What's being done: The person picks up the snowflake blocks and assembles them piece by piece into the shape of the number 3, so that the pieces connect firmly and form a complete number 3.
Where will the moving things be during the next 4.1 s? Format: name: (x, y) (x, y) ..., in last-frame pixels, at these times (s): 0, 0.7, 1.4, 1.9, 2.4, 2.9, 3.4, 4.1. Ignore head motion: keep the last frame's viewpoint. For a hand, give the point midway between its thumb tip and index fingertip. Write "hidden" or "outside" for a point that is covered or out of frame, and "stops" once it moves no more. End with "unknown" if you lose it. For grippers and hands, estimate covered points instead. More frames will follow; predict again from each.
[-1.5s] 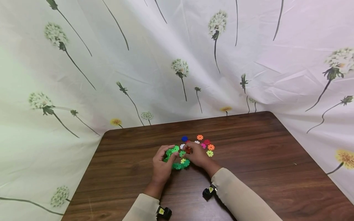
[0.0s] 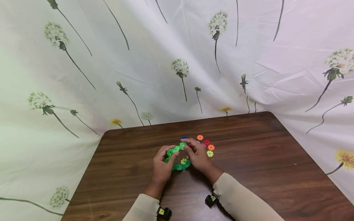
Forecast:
light green snowflake block: (183, 145) (180, 147) (180, 147) (179, 147) (180, 146) (178, 150) (178, 150) (175, 149)
right hand: (175, 143) (173, 145) (173, 146) (173, 146) (174, 144) (174, 151) (174, 150) (192, 145)

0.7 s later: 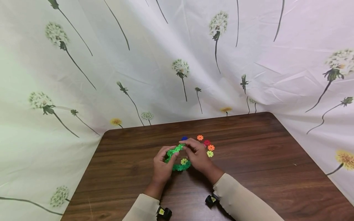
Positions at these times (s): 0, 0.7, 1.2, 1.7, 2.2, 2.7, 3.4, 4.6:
right hand: (173, 145) (174, 146) (173, 146) (174, 145) (174, 151) (174, 150) (192, 145) (202, 154)

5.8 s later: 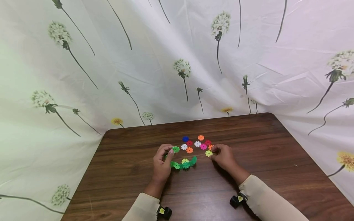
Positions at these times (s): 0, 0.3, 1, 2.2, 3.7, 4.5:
yellow snowflake block: (209, 153) (209, 153) (208, 153) (203, 151) (185, 147) (183, 149)
right hand: (204, 155) (202, 154) (201, 154) (194, 151) (176, 147) (174, 148)

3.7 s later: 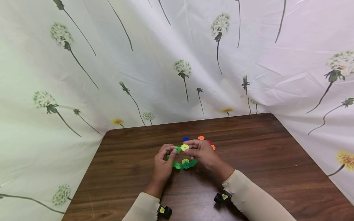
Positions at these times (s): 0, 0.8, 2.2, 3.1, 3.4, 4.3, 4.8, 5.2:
green snowflake block chain: (177, 165) (176, 166) (174, 167) (172, 165) (171, 164) (165, 164) stops
light green snowflake block: (178, 149) (178, 150) (174, 149) (174, 149) (173, 148) (167, 146) stops
yellow snowflake block: (185, 147) (183, 149) (179, 148) (179, 149) (178, 148) (172, 146) stops
left hand: (169, 149) (169, 151) (166, 149) (166, 149) (165, 148) (158, 145) stops
right hand: (176, 147) (174, 148) (180, 148) (181, 154) (182, 156) (178, 161) (179, 161) (181, 158)

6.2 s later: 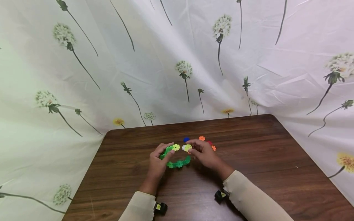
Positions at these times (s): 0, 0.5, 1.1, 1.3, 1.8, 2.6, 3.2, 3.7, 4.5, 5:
right hand: (180, 147) (180, 146) (179, 147) (179, 147) (179, 148) (180, 147) (186, 146) (191, 143) (194, 147) (194, 147)

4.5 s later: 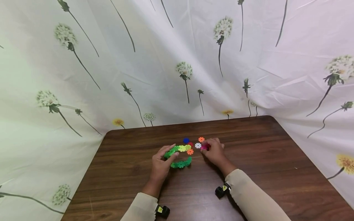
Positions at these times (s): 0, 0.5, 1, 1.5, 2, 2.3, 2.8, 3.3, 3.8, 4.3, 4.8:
pink snowflake block: (205, 147) (204, 147) (204, 148) (203, 147) (203, 146) (201, 143) (197, 139) (188, 141) (183, 141) (179, 144) (178, 146)
right hand: (194, 147) (194, 147) (195, 147) (195, 148) (193, 147) (192, 144) (188, 138) (179, 139) (175, 140) (170, 144) (168, 148)

